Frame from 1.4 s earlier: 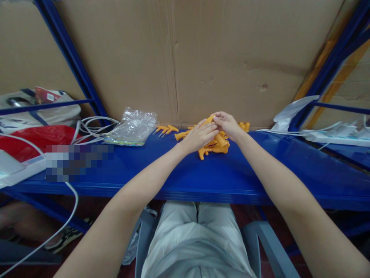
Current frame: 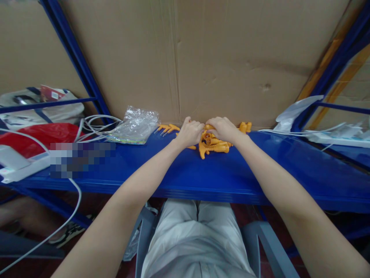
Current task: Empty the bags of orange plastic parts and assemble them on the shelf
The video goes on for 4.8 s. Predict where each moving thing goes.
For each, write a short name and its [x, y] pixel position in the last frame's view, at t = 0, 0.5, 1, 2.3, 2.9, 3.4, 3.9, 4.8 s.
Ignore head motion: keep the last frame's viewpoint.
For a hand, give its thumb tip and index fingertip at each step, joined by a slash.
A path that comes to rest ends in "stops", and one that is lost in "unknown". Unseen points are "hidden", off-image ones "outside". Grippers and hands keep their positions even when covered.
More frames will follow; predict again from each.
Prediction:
orange T-handle corkscrew: hidden hidden hidden [186, 130] [187, 130] [185, 127] [174, 120] [172, 127]
orange plastic corkscrew sleeve: [208, 127] [206, 128] [206, 127] [252, 131] [253, 131] [250, 129] stops
left hand: [201, 130]/[202, 130] [199, 131]/[201, 132] [199, 132]/[198, 135] [189, 130]/[188, 130] [190, 130]/[189, 131] [186, 127]/[188, 127] [173, 124]/[175, 123] [172, 133]/[174, 129]
right hand: [207, 129]/[205, 127] [207, 130]/[203, 128] [210, 128]/[204, 128] [250, 132]/[253, 132] [249, 137]/[248, 135] [244, 136]/[245, 134] stops

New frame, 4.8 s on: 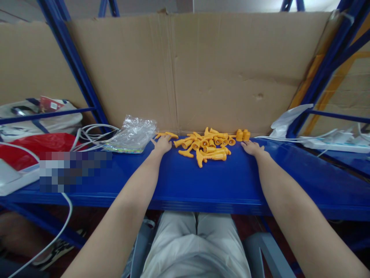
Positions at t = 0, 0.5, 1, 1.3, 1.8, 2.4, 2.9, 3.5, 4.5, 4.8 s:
orange T-handle corkscrew: hidden hidden hidden hidden hidden hidden hidden [209, 117] [195, 134] [196, 134]
orange plastic corkscrew sleeve: hidden hidden hidden hidden [232, 141] [233, 140] [234, 137] [222, 120] [204, 134] [204, 134]
left hand: [170, 141]/[172, 137] [171, 141]/[171, 142] [170, 143]/[172, 143] [167, 143]/[171, 141] [169, 144]/[167, 137] [168, 142]/[169, 136] [172, 135]/[176, 131] [190, 133]/[193, 121] [193, 137]/[195, 137] [194, 137]/[196, 138]
right hand: [240, 141]/[241, 141] [240, 141]/[240, 138] [240, 142]/[240, 138] [240, 142]/[240, 139] [240, 142]/[240, 138] [236, 136]/[235, 138] [236, 137]/[232, 135] [224, 117]/[222, 117] [201, 129]/[208, 134] [205, 130]/[207, 133]

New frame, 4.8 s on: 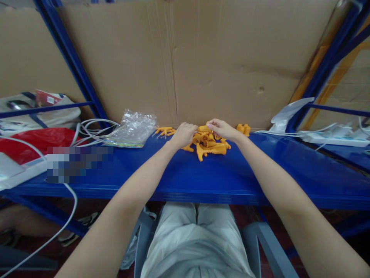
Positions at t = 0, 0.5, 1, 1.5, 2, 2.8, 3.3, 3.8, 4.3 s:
orange T-handle corkscrew: [196, 128] [195, 129] [196, 130] [196, 132] [195, 132] [189, 131] [179, 128] [175, 127] [172, 122]
orange plastic corkscrew sleeve: [204, 128] [203, 127] [202, 130] [202, 130] [202, 131] [217, 123] [251, 135] [243, 134] [240, 134]
left hand: [194, 132]/[196, 133] [193, 132]/[194, 133] [196, 133]/[196, 134] [195, 133]/[195, 135] [196, 134]/[196, 135] [190, 130]/[189, 133] [179, 128]/[181, 129] [176, 128]/[179, 127] [177, 129]/[177, 125]
right hand: [205, 125]/[207, 128] [208, 130]/[202, 126] [205, 131]/[200, 129] [204, 131]/[198, 130] [206, 131]/[200, 131] [217, 124]/[214, 122] [250, 133]/[251, 132] [240, 136]/[242, 137] [239, 138]/[240, 140]

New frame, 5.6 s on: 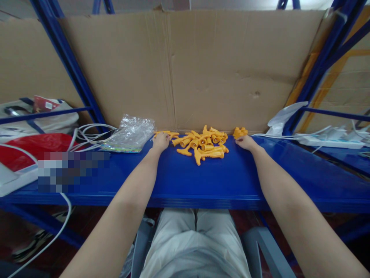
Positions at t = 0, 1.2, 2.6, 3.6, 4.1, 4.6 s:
orange T-handle corkscrew: hidden [215, 138] [217, 131] [194, 134] [193, 136] [188, 135]
orange plastic corkscrew sleeve: hidden [223, 139] [230, 123] [204, 134] [201, 135] [204, 134]
left hand: [168, 136]/[169, 138] [171, 135]/[175, 134] [179, 131]/[183, 131] [193, 136]/[195, 135] [193, 138]/[193, 139] [192, 134]/[189, 139]
right hand: [236, 142]/[233, 143] [217, 140]/[222, 141] [232, 116]/[231, 119] [199, 136]/[198, 134] [200, 136]/[198, 134] [207, 134]/[202, 133]

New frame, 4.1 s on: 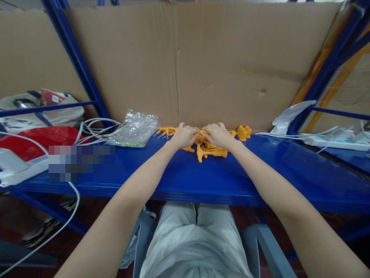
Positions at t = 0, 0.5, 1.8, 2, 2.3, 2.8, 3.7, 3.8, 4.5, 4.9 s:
orange T-handle corkscrew: [196, 133] [191, 132] [175, 124] [174, 125] [173, 127] [176, 130] [176, 130] [176, 130] hidden hidden
orange plastic corkscrew sleeve: [205, 131] [208, 131] [251, 135] stops
orange T-handle corkscrew: hidden hidden hidden hidden hidden hidden hidden hidden [207, 124] [187, 122]
orange plastic corkscrew sleeve: hidden hidden hidden hidden [231, 134] [231, 134] [231, 134] [231, 134] [218, 125] [205, 126]
left hand: [197, 134]/[197, 136] [195, 130]/[192, 135] [175, 129]/[177, 128] [177, 131]/[177, 127] [175, 131]/[175, 130] [172, 136]/[173, 131] [172, 139]/[177, 135] [172, 139]/[177, 135] [183, 128]/[188, 119] [196, 129]/[200, 125]
right hand: [203, 133]/[202, 131] [210, 131]/[205, 130] [251, 139]/[251, 137] unknown

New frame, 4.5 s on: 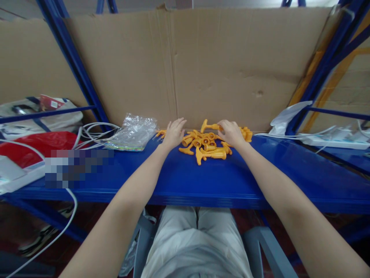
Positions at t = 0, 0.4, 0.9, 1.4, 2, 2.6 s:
orange T-handle corkscrew: [205, 126] [186, 125] [186, 124] [185, 126] [186, 128] [190, 136]
orange plastic corkscrew sleeve: [217, 127] [204, 128] [204, 131] [204, 131] [203, 134] [222, 127]
left hand: [182, 130]/[186, 121] [195, 131]/[199, 127] [196, 132]/[199, 131] [197, 133]/[197, 133] [198, 136]/[198, 136] [194, 136]/[191, 135]
right hand: [219, 130]/[215, 126] [207, 131]/[203, 128] [203, 135]/[201, 130] [205, 134]/[200, 131] [204, 135]/[201, 134] [220, 128]/[221, 126]

